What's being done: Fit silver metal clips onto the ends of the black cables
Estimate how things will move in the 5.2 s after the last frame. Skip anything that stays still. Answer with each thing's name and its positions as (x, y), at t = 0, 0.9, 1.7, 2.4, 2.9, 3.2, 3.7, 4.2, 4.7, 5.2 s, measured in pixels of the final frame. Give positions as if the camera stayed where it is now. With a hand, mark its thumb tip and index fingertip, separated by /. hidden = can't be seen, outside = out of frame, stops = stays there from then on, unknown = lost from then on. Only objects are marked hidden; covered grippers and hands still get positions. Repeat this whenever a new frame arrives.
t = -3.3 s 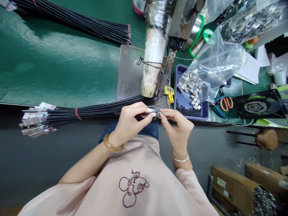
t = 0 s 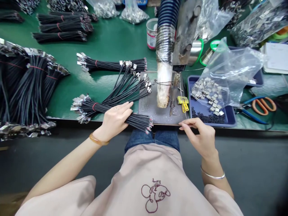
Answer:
black cable bundle with red band: (110, 112) (120, 115) stops
silver metal clip: hidden hidden hidden (207, 109) (205, 112) (173, 121) (171, 121) stops
left hand: (126, 115)/(133, 113) (149, 117)/(155, 107) (158, 117)/(161, 108) (162, 120)/(162, 123) (169, 125)/(169, 126) (168, 123)/(167, 129) (171, 126)/(170, 129) (170, 128)/(167, 133) (169, 129)/(164, 136) (168, 127)/(167, 130)
right hand: (182, 124)/(183, 126) (189, 126)/(189, 127) (211, 108)/(210, 109) (206, 111)/(206, 113) (203, 112)/(204, 118) (177, 123)/(175, 123) (173, 125)/(170, 124) (172, 126)/(170, 126) (171, 128)/(167, 127) (172, 128)/(169, 125)

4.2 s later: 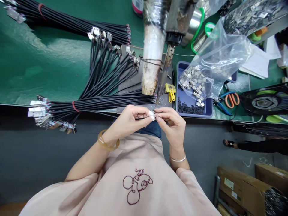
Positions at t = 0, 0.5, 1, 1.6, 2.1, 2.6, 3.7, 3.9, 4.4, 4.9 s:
silver metal clip: (155, 114) (153, 114) (155, 113) (157, 111) (157, 111) (158, 109) (158, 107) (159, 109) (157, 106) (158, 106)
left hand: (154, 119)/(151, 125) (153, 120)/(148, 128) (153, 118)/(151, 121) (154, 113)/(152, 119) (154, 112)/(152, 117) (154, 112)/(155, 116) (152, 109)/(154, 112) (154, 111)/(155, 115) (153, 107)/(154, 111) (153, 109)/(154, 111)
right hand: (157, 117)/(154, 117) (156, 120)/(152, 118) (157, 119)/(154, 116) (164, 120)/(161, 118) (161, 118)/(160, 118) (163, 116)/(164, 117) (157, 114)/(156, 118) (161, 112)/(160, 114) (159, 111)/(157, 113) (159, 113)/(158, 116)

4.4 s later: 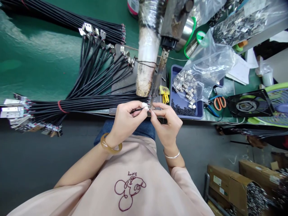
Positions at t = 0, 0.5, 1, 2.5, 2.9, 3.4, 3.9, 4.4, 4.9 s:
silver metal clip: (152, 108) (152, 108) (151, 110) (153, 110) (151, 111) (151, 109) (151, 109) (152, 113) (157, 124)
left hand: (147, 109)/(148, 113) (147, 110)/(148, 113) (146, 112)/(147, 116) (146, 112)/(147, 116) (145, 112)/(146, 117) (146, 109)/(149, 113) (145, 110)/(148, 114) (146, 113)/(148, 117) (148, 125)/(155, 124)
right hand: (153, 112)/(152, 115) (154, 115)/(152, 118) (153, 114)/(153, 118) (179, 120)/(182, 114) (154, 114)/(152, 115) (154, 112)/(152, 114) (153, 113)/(151, 114) (156, 118)/(155, 117) (180, 104)/(180, 105)

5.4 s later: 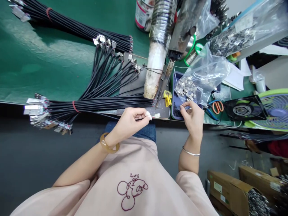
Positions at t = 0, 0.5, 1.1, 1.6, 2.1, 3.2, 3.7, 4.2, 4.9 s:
silver metal clip: hidden hidden hidden hidden hidden hidden hidden (188, 108) (155, 115)
left hand: (150, 117)/(148, 123) (151, 117)/(151, 121) (153, 119)/(153, 123) (152, 117)/(153, 122) (151, 113)/(153, 117) (152, 115)/(153, 120) (142, 111)/(146, 110) (144, 110)/(144, 114) (149, 116)/(147, 123)
right hand: (182, 106)/(182, 109) (160, 116)/(160, 115) (160, 117)/(160, 114) (176, 121)/(175, 114) (160, 115)/(160, 117) (164, 117)/(164, 118) (194, 111)/(195, 113) (187, 109)/(190, 111) (158, 117)/(156, 118)

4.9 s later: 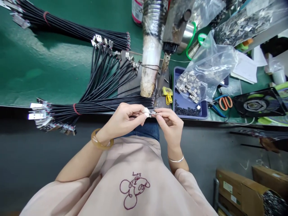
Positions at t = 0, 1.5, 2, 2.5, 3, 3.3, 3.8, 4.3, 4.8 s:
silver metal clip: (153, 113) (151, 116) (155, 118) (156, 112) (155, 112) (155, 110) (156, 107) (156, 107) (156, 111)
left hand: (147, 115)/(145, 123) (149, 121)/(148, 127) (149, 120)/(153, 122) (150, 115)/(150, 117) (150, 116)/(149, 120) (150, 113)/(149, 117) (150, 110)/(150, 115) (151, 109)/(151, 113) (151, 112)/(152, 118)
right hand: (157, 116)/(155, 117) (154, 123)/(150, 121) (158, 117)/(157, 120) (161, 118)/(161, 117) (159, 121)/(159, 120) (159, 117)/(159, 118) (158, 117)/(158, 121) (156, 117)/(156, 120) (159, 114)/(158, 115)

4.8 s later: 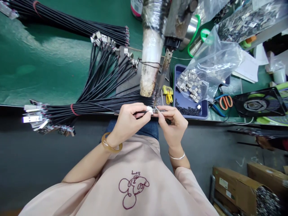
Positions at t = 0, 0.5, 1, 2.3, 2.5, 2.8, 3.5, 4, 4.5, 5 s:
silver metal clip: (156, 110) (157, 107) (156, 110) (157, 111) (155, 109) (155, 111) (156, 112) (152, 117) (159, 132) (155, 120)
left hand: (151, 112)/(152, 118) (150, 108)/(153, 111) (152, 112)/(152, 115) (150, 112)/(152, 115) (150, 111)/(151, 113) (150, 111)/(151, 113) (147, 116)/(150, 117) (147, 121)/(148, 124) (151, 129)/(152, 135) (154, 122)/(149, 126)
right hand: (159, 114)/(158, 115) (158, 113)/(157, 116) (158, 117)/(157, 118) (161, 113)/(161, 113) (158, 114)/(156, 116) (157, 115)/(156, 119) (159, 115)/(157, 116) (154, 118)/(153, 121) (176, 103)/(176, 103) (182, 101)/(183, 106)

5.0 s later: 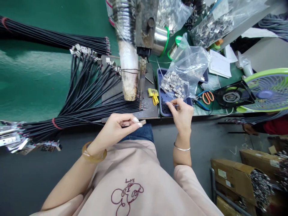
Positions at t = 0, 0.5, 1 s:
silver metal clip: (143, 122) (142, 112) (143, 114)
left hand: (142, 125)/(137, 129) (137, 119)/(136, 122) (138, 120)/(137, 123)
right hand: (167, 101)/(169, 106) (152, 116)/(151, 116) (146, 117)/(146, 121)

